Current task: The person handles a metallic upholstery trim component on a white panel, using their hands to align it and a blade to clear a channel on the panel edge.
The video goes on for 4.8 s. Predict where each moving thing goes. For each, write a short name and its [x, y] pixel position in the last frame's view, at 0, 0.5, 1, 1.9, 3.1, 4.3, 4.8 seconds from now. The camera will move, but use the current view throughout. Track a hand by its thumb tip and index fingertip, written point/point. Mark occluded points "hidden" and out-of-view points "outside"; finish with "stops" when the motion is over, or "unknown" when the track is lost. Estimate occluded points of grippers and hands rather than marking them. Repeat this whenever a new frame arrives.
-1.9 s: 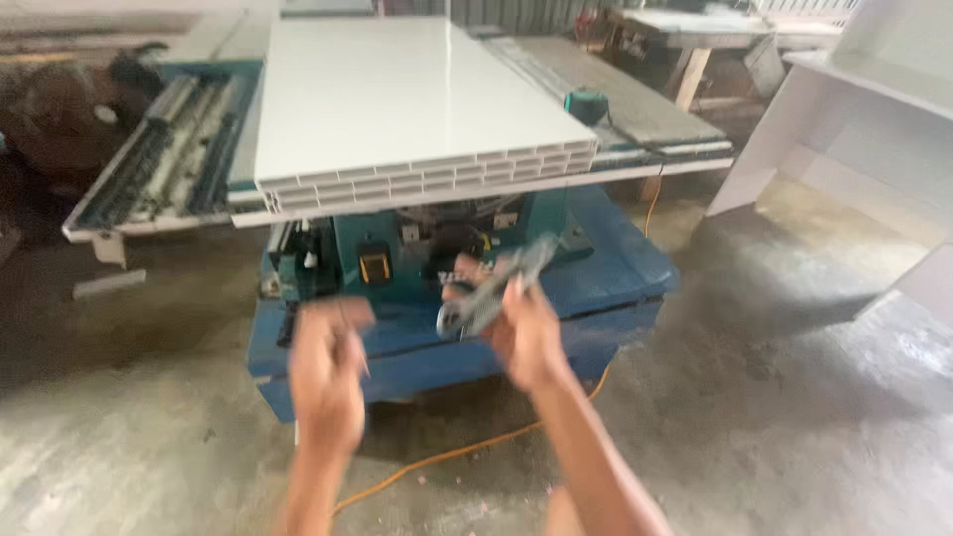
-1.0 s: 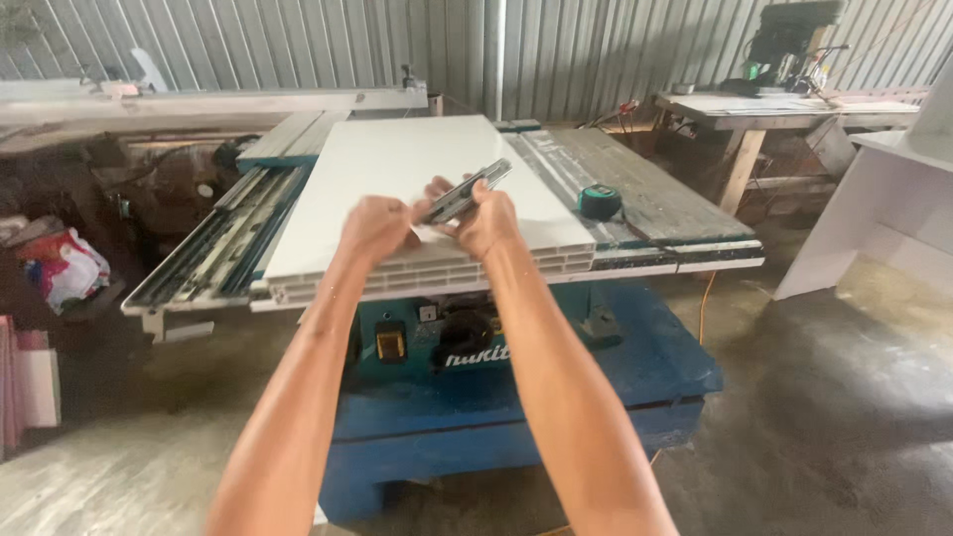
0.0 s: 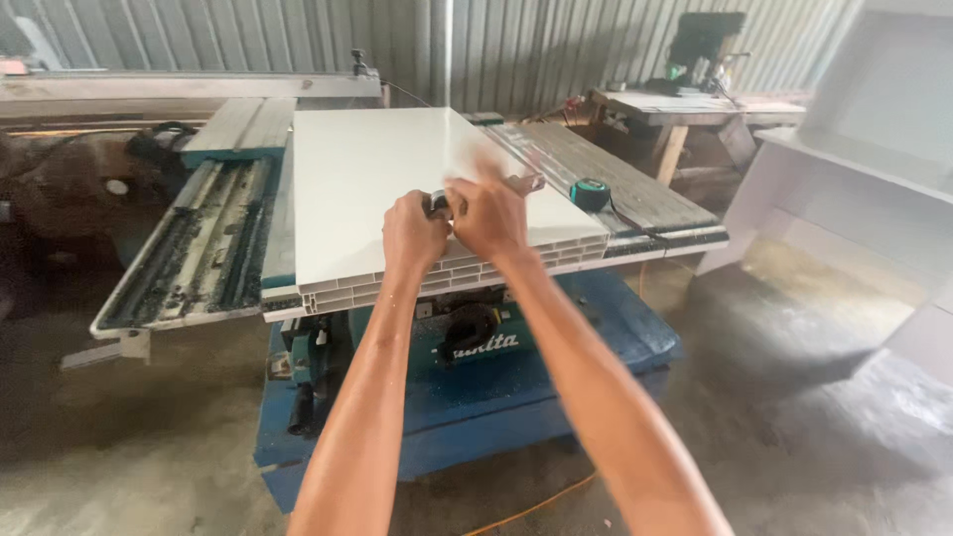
silver utility knife: [450, 203] [445, 206] [447, 212] [451, 223] [473, 204] [468, 210] [473, 219]
left hand: [440, 220]/[435, 213] [439, 217]/[440, 213] [438, 223]/[433, 209] [430, 221]/[433, 215] [458, 229]/[458, 204] [457, 231]/[459, 213] [461, 227]/[468, 214]
right hand: [446, 191]/[444, 187] [438, 202]/[446, 198] [437, 201]/[440, 207] [424, 194]/[442, 211] [478, 196]/[473, 203] [455, 226]/[458, 206] [461, 227]/[469, 210]

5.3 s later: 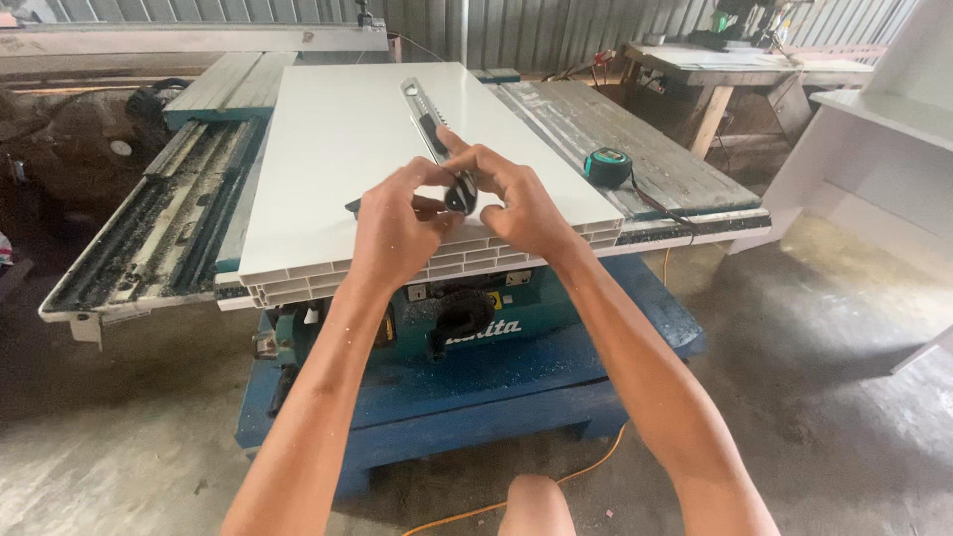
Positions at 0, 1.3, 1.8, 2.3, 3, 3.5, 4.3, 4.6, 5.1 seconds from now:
silver utility knife: [438, 143] [502, 109] [502, 120] [500, 137] [498, 137] [494, 151] [490, 153] stops
left hand: [453, 221]/[455, 181] [453, 183]/[463, 167] [463, 179]/[466, 178] [447, 161]/[457, 186] [450, 187]/[458, 187] [452, 194]/[461, 198] [464, 190]/[458, 207] [452, 196]/[453, 210] [441, 199]/[448, 212]
right hand: [489, 210]/[436, 169] [495, 133]/[473, 120] [503, 116]/[477, 107] [502, 131]/[485, 123] [507, 131]/[488, 122] [512, 140]/[489, 134] [508, 137]/[481, 139] stops

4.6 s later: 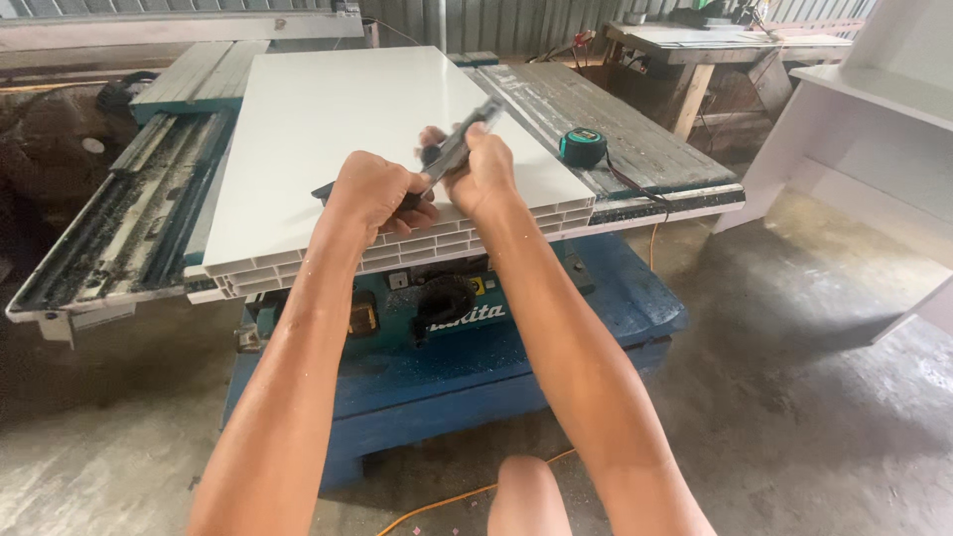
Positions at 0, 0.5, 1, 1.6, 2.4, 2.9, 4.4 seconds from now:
silver utility knife: [460, 140] [458, 141] [461, 135] [460, 138] [455, 144] [450, 140] [329, 103]
left hand: [426, 184]/[428, 199] [415, 187]/[424, 201] [409, 193]/[416, 194] [413, 190]/[415, 194] [407, 204]/[414, 199] [395, 233]/[413, 210] [292, 180]/[313, 175]
right hand: [480, 122]/[451, 125] [482, 119]/[457, 124] [487, 114]/[461, 112] [486, 121]/[459, 116] [481, 122]/[453, 126] [476, 115]/[443, 113] [357, 407]/[360, 369]

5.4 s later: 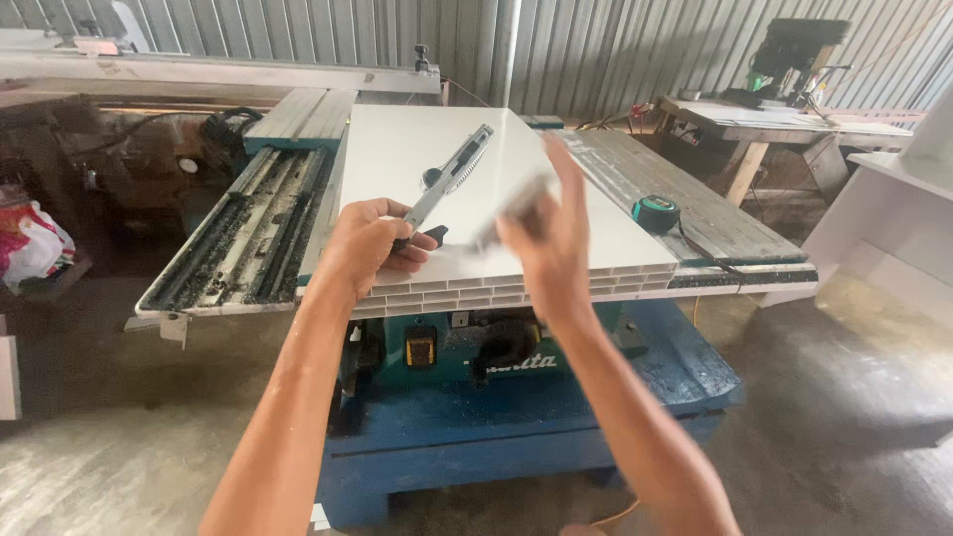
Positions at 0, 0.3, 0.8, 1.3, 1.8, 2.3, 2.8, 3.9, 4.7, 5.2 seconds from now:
silver utility knife: [453, 170] [438, 197] [428, 223] [446, 200] [474, 166] [485, 193] [488, 192] [487, 201] stops
flat snap-off blade: [509, 213] [456, 165] [458, 213] [483, 215] [569, 144] [564, 166] [586, 154] [584, 174] stops
left hand: [407, 234]/[417, 220] [408, 234]/[418, 225] [407, 218]/[424, 232] [400, 221]/[414, 225] [384, 220]/[408, 215] [368, 237]/[395, 231] stops
right hand: [494, 226]/[539, 136] [454, 161]/[460, 142] [439, 198]/[432, 201] [506, 224]/[495, 218] [572, 179]/[589, 163] [573, 151]/[564, 156] [562, 154]/[557, 158] [602, 160]/[596, 152] [609, 146]/[587, 150] [592, 151]/[574, 159]

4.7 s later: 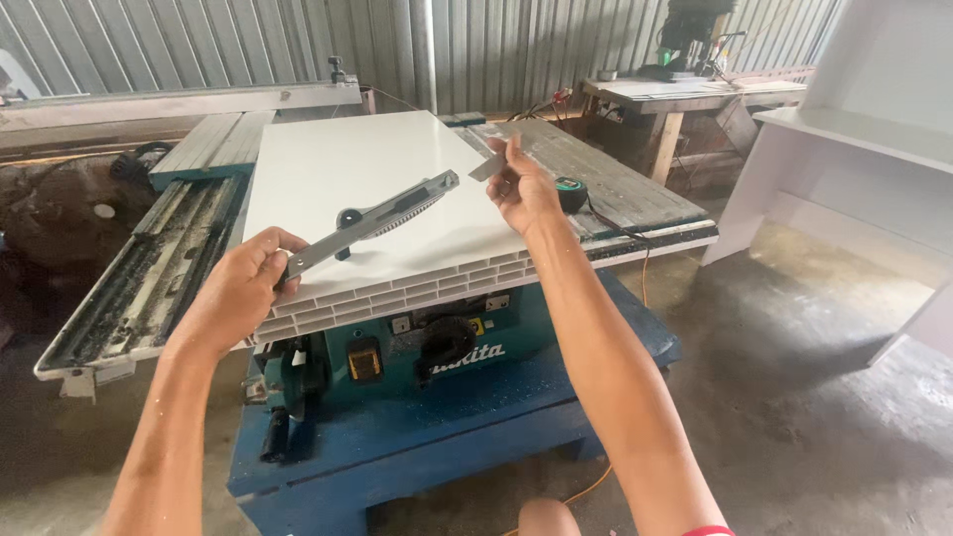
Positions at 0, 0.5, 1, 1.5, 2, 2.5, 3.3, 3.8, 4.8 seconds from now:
right hand: [511, 136]/[494, 143] [496, 143]/[482, 153] [484, 148]/[472, 154] [468, 165]/[478, 148] [496, 153]/[495, 156] [521, 144]/[523, 135] [537, 133]/[540, 145] [523, 138]/[526, 148] [526, 141]/[529, 149]

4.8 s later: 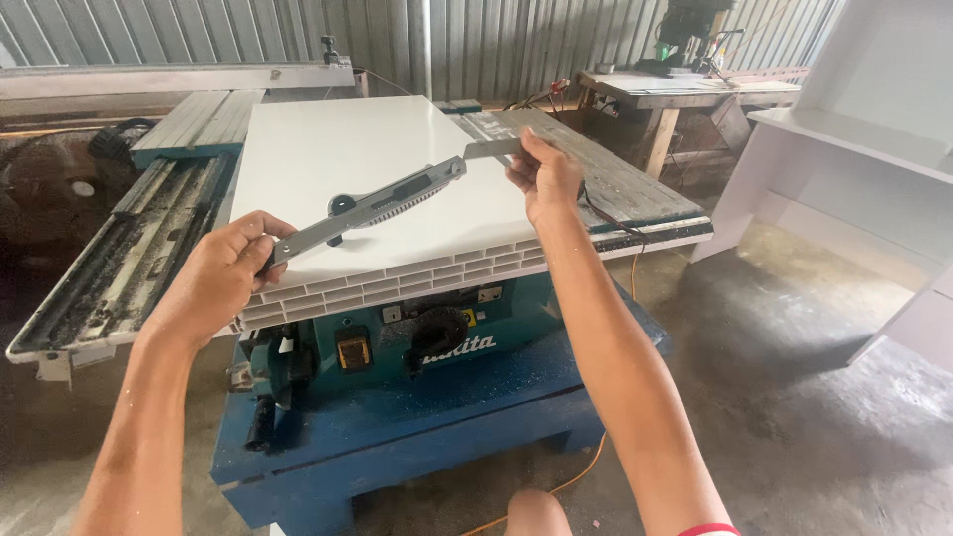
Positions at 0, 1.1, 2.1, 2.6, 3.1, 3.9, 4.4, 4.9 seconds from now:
flat snap-off blade: [494, 147] [480, 162] [454, 156] hidden hidden hidden hidden hidden
left hand: [266, 238]/[294, 247] [261, 243]/[297, 239] [275, 238]/[304, 239] [288, 241]/[302, 232] [317, 240]/[319, 225] [329, 241]/[323, 241] [329, 242]/[313, 243] [324, 240]/[311, 243]
right hand: [523, 130]/[525, 138] [478, 135]/[482, 151] [458, 143]/[450, 149] [471, 144]/[462, 152] [468, 141]/[463, 150] [465, 146]/[455, 160] [468, 149]/[457, 162] [456, 148]/[453, 166]

